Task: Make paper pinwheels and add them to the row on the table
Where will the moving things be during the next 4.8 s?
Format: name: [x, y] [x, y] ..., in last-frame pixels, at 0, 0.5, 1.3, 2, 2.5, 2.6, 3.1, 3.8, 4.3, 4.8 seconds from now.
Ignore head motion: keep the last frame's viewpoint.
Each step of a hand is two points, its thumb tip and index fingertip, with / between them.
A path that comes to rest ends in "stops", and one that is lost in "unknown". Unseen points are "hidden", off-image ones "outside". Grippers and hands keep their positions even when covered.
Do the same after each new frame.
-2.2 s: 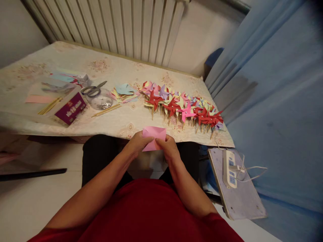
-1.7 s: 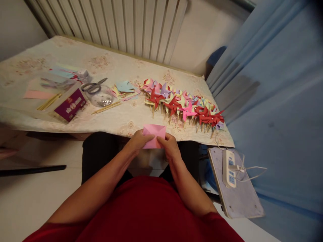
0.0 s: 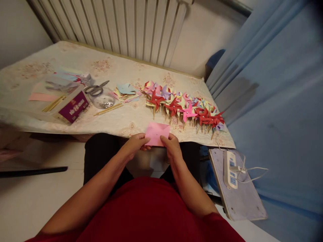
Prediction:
pink paper square: [157, 134] [147, 126] [144, 127] stops
left hand: [152, 139]/[151, 141] [145, 132]/[143, 131] [135, 127]/[136, 127] [130, 122]/[130, 123] stops
right hand: [161, 136]/[159, 135] [157, 128]/[157, 126] [146, 137]/[142, 130] [145, 136]/[142, 131] [149, 138]/[144, 132] [150, 138]/[145, 132] [142, 137]/[141, 131] stops

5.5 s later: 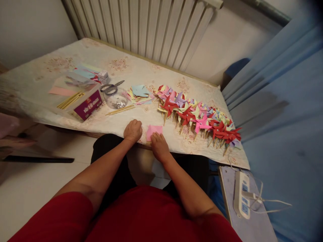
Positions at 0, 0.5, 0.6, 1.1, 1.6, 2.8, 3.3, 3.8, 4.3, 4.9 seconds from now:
pink paper square: [154, 133] [154, 133] [154, 133] [154, 133] [154, 133] [157, 135] [165, 146] [166, 156] [161, 156] [156, 135]
left hand: [140, 127]/[140, 127] [140, 127]/[140, 127] [140, 127]/[140, 127] [140, 127]/[140, 127] [140, 127]/[140, 127] [150, 135]/[150, 135] [159, 150]/[160, 144] [163, 158]/[166, 152] [162, 156]/[163, 152] [155, 136]/[156, 136]
right hand: [153, 143]/[151, 136] [153, 143]/[150, 136] [153, 143]/[150, 136] [153, 143]/[151, 136] [153, 143]/[151, 137] [168, 149]/[167, 144] [179, 148]/[171, 147] [173, 154]/[171, 150] [167, 154]/[166, 152] [163, 134]/[162, 137]

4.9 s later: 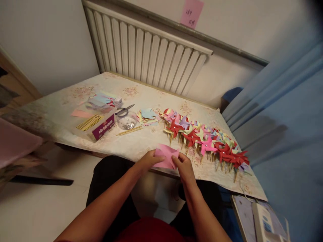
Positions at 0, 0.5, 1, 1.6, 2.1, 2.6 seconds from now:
pink paper square: [166, 157] [167, 121] [153, 110] [150, 108] [153, 106] [154, 106]
left hand: [165, 158]/[166, 158] [152, 133]/[153, 137] [152, 132]/[153, 136] stops
right hand: [172, 156]/[171, 159] [170, 120]/[171, 122] [156, 107]/[159, 110] [152, 105]/[155, 107] [155, 103]/[156, 104] [156, 104]/[157, 105]

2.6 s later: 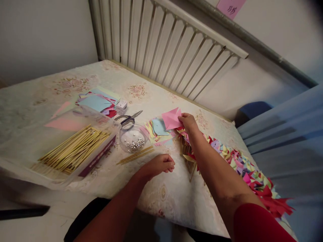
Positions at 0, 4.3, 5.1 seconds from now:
pink paper square: [172, 119] [95, 102] [95, 102]
left hand: [176, 164]/[174, 167] [171, 174]/[170, 176] [171, 174]/[170, 176]
right hand: [178, 117]/[178, 118] [154, 137]/[156, 129] [152, 142]/[152, 132]

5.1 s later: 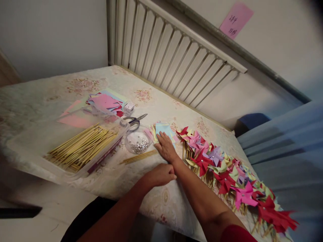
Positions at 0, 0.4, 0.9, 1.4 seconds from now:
right hand: [156, 144]/[157, 135] [169, 126]/[165, 123] [158, 131]/[157, 126] [155, 131]/[156, 125]

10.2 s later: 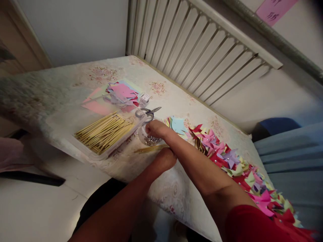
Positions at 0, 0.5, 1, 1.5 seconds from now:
right hand: [150, 133]/[148, 133] [148, 131]/[148, 133] [154, 127]/[152, 130] [184, 132]/[184, 134]

